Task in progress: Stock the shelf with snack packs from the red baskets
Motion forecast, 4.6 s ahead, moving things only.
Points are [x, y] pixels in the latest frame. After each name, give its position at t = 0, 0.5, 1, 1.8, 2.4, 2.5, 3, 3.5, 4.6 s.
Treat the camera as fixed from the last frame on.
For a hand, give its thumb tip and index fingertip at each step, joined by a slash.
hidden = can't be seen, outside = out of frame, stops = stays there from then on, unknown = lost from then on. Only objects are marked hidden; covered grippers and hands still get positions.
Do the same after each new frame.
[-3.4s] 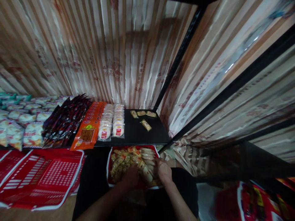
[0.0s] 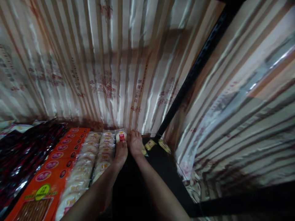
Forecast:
round white rice cracker pack: hidden hidden hidden hidden hidden hidden outside outside [127, 155]
small yellow snack packet: [143, 150] [143, 150] [134, 152] [146, 154] stops
small yellow snack packet: [165, 146] [169, 148] [163, 152] [161, 172] [163, 176] stops
left hand: [125, 142]/[125, 141] [135, 149]/[135, 148] [135, 159]/[135, 156] [148, 159]/[147, 154] outside outside outside outside [129, 175]/[126, 159]
right hand: [133, 137]/[132, 132] [156, 149]/[155, 142] [159, 156]/[156, 154] [162, 176]/[162, 166] outside outside outside outside [133, 154]/[132, 151]

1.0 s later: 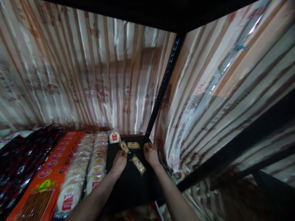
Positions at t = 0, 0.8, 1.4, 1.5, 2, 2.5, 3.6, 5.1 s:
round white rice cracker pack: hidden hidden hidden hidden outside outside [117, 150] [114, 139]
small yellow snack packet: [124, 147] [134, 148] stops
small yellow snack packet: [148, 145] [147, 161] [148, 165] stops
left hand: [125, 153]/[125, 151] [136, 152]/[136, 149] outside outside outside outside [119, 166]/[118, 154] [120, 152]/[117, 145]
right hand: [146, 150]/[144, 148] [147, 165]/[149, 157] outside/[142, 215] outside/[141, 209] outside outside [124, 149]/[123, 148] [120, 141]/[121, 138]

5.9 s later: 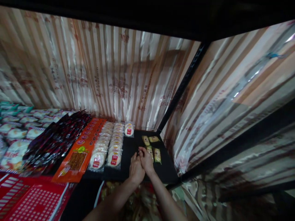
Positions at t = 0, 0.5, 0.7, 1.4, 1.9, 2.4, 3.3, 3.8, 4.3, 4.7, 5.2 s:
round white rice cracker pack: [129, 128] [129, 128] [129, 128] [129, 128] [129, 128] [129, 128] [129, 128] [129, 128] [131, 128] [132, 138] [114, 158]
round white rice cracker pack: [129, 130] [129, 130] [129, 130] [132, 137] [118, 164] [113, 160] [113, 155] [114, 153] [114, 153] [114, 153] hidden
left hand: [142, 162]/[140, 154] [132, 151]/[131, 145] [133, 144]/[131, 140] [137, 157]/[137, 149] [117, 185]/[118, 170] [110, 178]/[114, 164] [114, 171]/[115, 159] [115, 169]/[116, 158] [117, 168]/[117, 155] [117, 168]/[116, 156] [110, 184]/[113, 170]
right hand: [141, 151]/[138, 148] [135, 141]/[135, 138] [133, 134]/[136, 131] [136, 140]/[136, 137] [124, 168]/[126, 164] [119, 165]/[119, 163] [119, 159]/[119, 157] [133, 134]/[136, 132] [133, 129]/[135, 130] [135, 141]/[136, 140] [118, 159]/[118, 157]

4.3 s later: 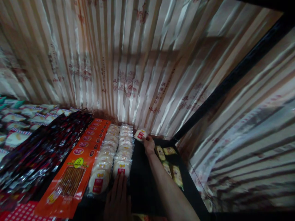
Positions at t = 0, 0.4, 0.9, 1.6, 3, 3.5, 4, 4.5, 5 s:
round white rice cracker pack: [141, 135] [147, 155] [121, 183] [121, 174] [120, 176] stops
left hand: [125, 194]/[126, 178] [125, 198]/[125, 180] outside/[121, 201] [123, 199]/[123, 183] outside outside outside outside outside/[117, 217]
right hand: [144, 137]/[145, 137] [152, 160]/[151, 157] [128, 184]/[127, 180] [127, 178]/[129, 171] outside outside outside outside outside

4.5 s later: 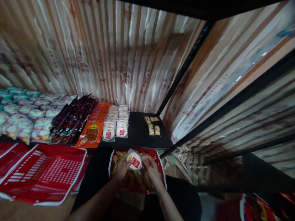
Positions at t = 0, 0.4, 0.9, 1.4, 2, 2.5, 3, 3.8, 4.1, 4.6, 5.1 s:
round white rice cracker pack: [134, 161] [123, 154] [121, 135] stops
round white rice cracker pack: hidden hidden hidden hidden hidden hidden [146, 158] [130, 159] [122, 152] [108, 138] [109, 135]
left hand: [132, 159]/[130, 157] [120, 153]/[122, 144] [118, 146]/[122, 137] [120, 146]/[123, 139] [130, 165]/[135, 159] [134, 173]/[139, 169] [136, 184]/[138, 169] [126, 160]/[127, 152] [117, 152]/[117, 141] [111, 142]/[104, 134] [110, 138]/[107, 131]
right hand: [142, 158]/[143, 161] [128, 155]/[129, 149] [125, 136]/[126, 136] [126, 135]/[126, 133] unknown

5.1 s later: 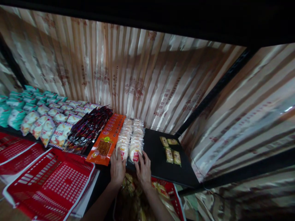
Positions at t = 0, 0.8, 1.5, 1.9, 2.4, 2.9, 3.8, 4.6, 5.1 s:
round white rice cracker pack: hidden hidden hidden [164, 197] [149, 197] [138, 171] [136, 158] [135, 155] [135, 155]
left hand: [123, 158]/[120, 148] [125, 155]/[122, 145] [142, 206]/[147, 199] [145, 213]/[150, 207] [148, 203]/[145, 198] [134, 175]/[134, 169] [131, 163]/[132, 154] [131, 169]/[132, 159] outside
right hand: [137, 161]/[138, 153] [137, 160]/[138, 152] [165, 209]/[161, 200] [168, 198]/[164, 197] [157, 194]/[153, 193] [143, 170]/[143, 167] [142, 157]/[141, 154] [155, 172]/[153, 167] [167, 219]/[162, 204]

